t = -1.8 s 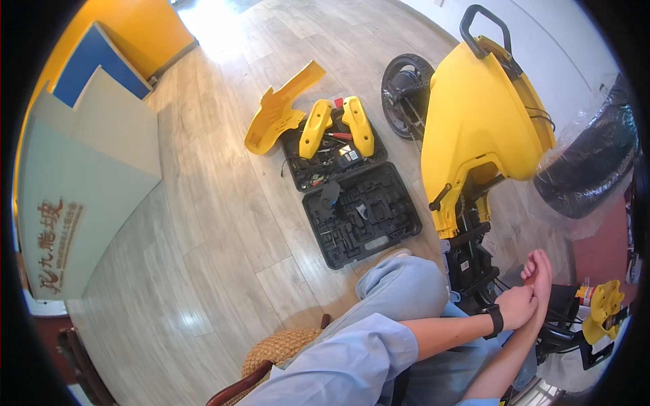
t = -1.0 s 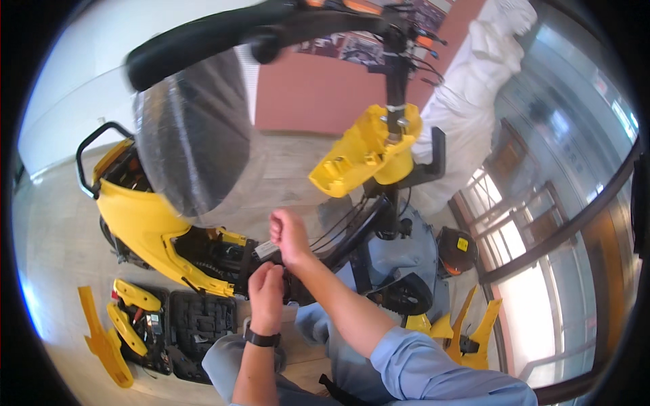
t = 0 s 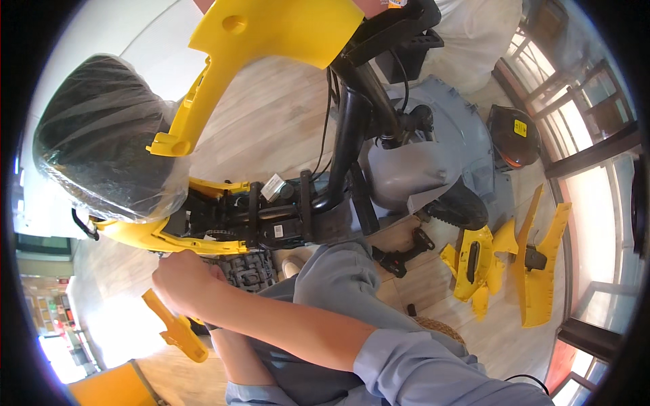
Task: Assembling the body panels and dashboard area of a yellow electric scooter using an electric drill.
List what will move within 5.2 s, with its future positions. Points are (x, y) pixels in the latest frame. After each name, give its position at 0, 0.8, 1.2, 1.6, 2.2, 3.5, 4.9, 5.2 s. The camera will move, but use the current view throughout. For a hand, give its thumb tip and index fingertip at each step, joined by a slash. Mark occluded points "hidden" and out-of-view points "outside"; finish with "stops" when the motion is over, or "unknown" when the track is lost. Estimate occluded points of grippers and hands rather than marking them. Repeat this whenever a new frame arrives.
gray scooter underbody panel: (335, 225) (335, 225) (335, 225) (335, 225) (335, 225) (325, 266) (331, 252) (329, 251)
left hand: (172, 276)/(182, 269) (163, 300)/(177, 314) (167, 296)/(179, 311) (171, 295)/(181, 310) (175, 296)/(186, 310) (171, 337)/(179, 344) unknown
right hand: (177, 289)/(179, 287) (393, 276)/(388, 266) (389, 271)/(388, 260) (386, 279)/(387, 267) (319, 275)/(317, 264) (299, 278)/(312, 278) (307, 267)/(317, 265) (305, 268)/(315, 266)

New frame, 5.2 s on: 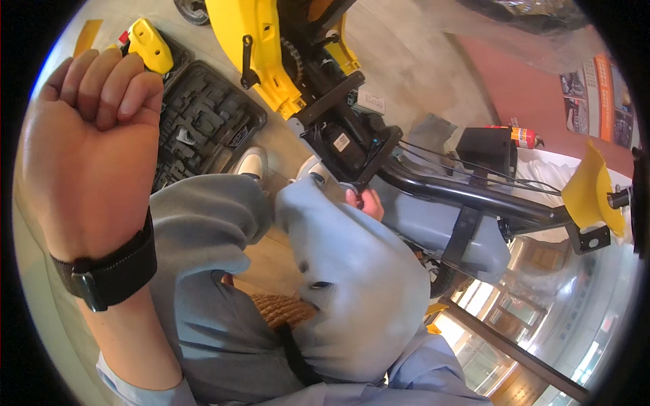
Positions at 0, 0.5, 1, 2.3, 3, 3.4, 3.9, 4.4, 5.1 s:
gray scooter underbody panel: (401, 211) (404, 210) (406, 213) (379, 209) (370, 190) (374, 194) (382, 200) (384, 205) (384, 195)
left hand: (86, 48)/(70, 100) (125, 8)/(105, 59) outside/(136, 29) (269, 132)/(272, 132) (301, 118)/(278, 115) (302, 121)/(279, 116) (293, 140)/(297, 127) (314, 144)/(308, 130) (308, 135)/(307, 126)
right hand: (348, 193)/(355, 201) (351, 190)/(356, 188) (354, 195)/(359, 193) (335, 189)/(345, 187) (332, 179)/(341, 169) (335, 186)/(345, 178) (347, 191)/(352, 192) (349, 193)/(354, 192) (346, 179)/(348, 176)

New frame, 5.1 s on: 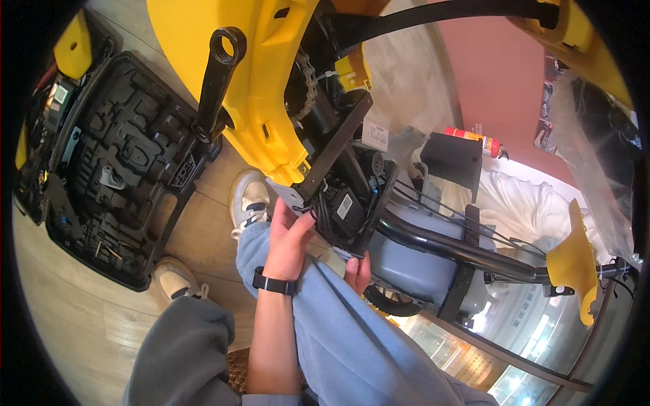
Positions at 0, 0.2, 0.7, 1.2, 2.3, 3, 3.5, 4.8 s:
black cordless drill: hidden hidden hidden (315, 278) (315, 278) (316, 285) (317, 290) (481, 394)
left hand: (310, 214)/(299, 186) (311, 217)/(296, 196) (309, 224)/(307, 213) (385, 299)/(355, 300) (520, 334)/(519, 329) (498, 371)/(488, 369) (499, 389)/(491, 391) unknown
right hand: (352, 260)/(348, 247) (352, 261)/(349, 251) (358, 269)/(358, 261) (336, 323)/(340, 312) (350, 328)/(345, 327) (401, 355)/(402, 349) (319, 328)/(324, 313) outside

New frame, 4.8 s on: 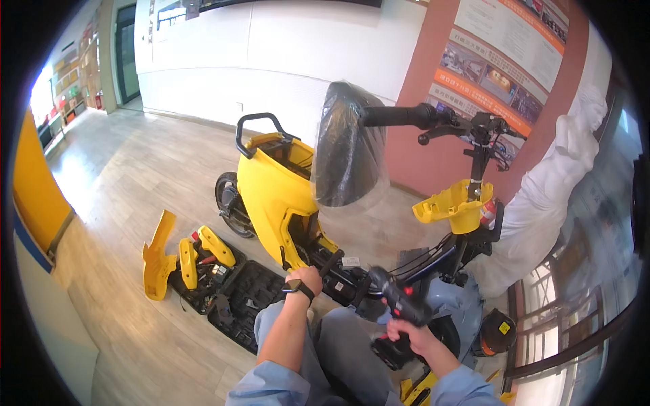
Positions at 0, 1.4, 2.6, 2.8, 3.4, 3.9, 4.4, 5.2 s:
black cordless drill: (402, 313) (345, 256) (376, 241) (374, 241) (370, 243) (366, 253) (362, 250) (390, 257)
plastic-wrapped black scooter seat: (347, 147) (327, 143) (307, 141) stops
yellow dashboard housing: (457, 205) (457, 205) (457, 205) (458, 194) (473, 191) (468, 200) stops
left hand: (318, 276)/(311, 277) (339, 124)/(317, 124) (451, 211)/(448, 217) (446, 192)/(452, 204) (479, 195)/(478, 200) (455, 307)/(453, 304) (334, 220)/(334, 229) (319, 232)/(323, 236)
right hand: (391, 324)/(383, 308) (359, 230)/(361, 235) (364, 228)/(358, 230) (356, 231)/(349, 232) (382, 233)/(379, 237) (382, 234)/(381, 237) (378, 229)/(376, 232) (395, 243)/(380, 240)

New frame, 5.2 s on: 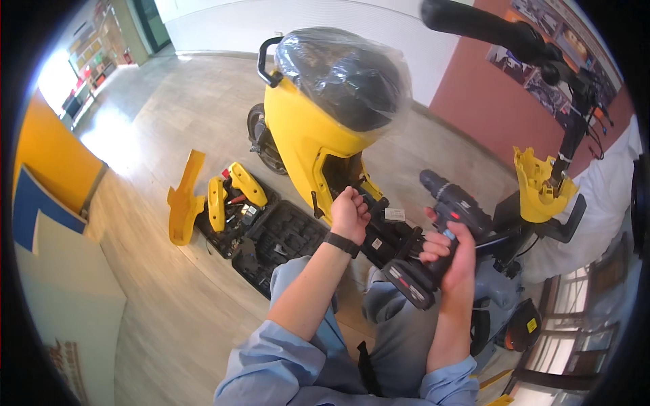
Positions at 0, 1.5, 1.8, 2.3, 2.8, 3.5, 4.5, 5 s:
black cordless drill: (442, 239) (410, 331) (410, 331) (410, 329) (405, 334) stops
left hand: (352, 186)/(355, 193) (365, 180)/(370, 184) (392, 179)/(395, 184) (421, 184)/(424, 189) (442, 191)/(445, 196) (485, 198)/(486, 209) (472, 199)/(479, 200) (476, 203)/(479, 208)
right hand: (453, 225)/(432, 214) (416, 333)/(430, 323) (416, 333)/(430, 324) (421, 335)/(424, 333) (429, 350)/(427, 350) (417, 356)/(415, 360) (409, 357)/(409, 357) (410, 353)/(410, 353)

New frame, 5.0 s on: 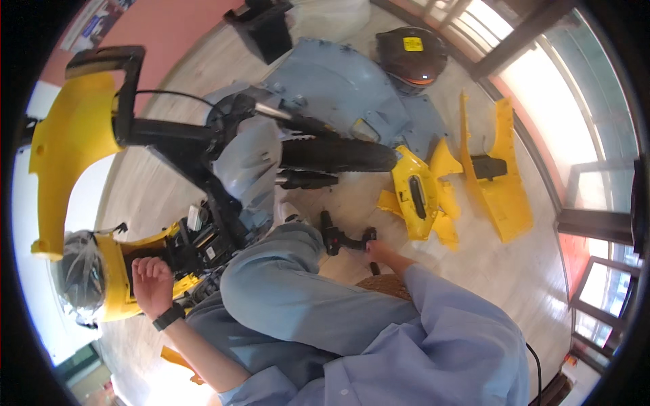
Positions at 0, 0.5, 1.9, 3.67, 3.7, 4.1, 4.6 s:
small flat yellow trim piece: (388, 202) (388, 202) (389, 220) (390, 244) stops
left hand: (132, 261)/(133, 264) (131, 272)/(135, 283) (137, 288)/(140, 294) (140, 281)/(142, 287) (140, 281)/(143, 287) (144, 270)/(146, 277) (146, 262)/(148, 270)
right hand: (366, 253)/(368, 250) (366, 241)/(370, 240) (384, 231)/(383, 226) (402, 220)/(417, 212) (403, 218)/(422, 211) (407, 221)/(433, 212) (411, 223)/(433, 214)

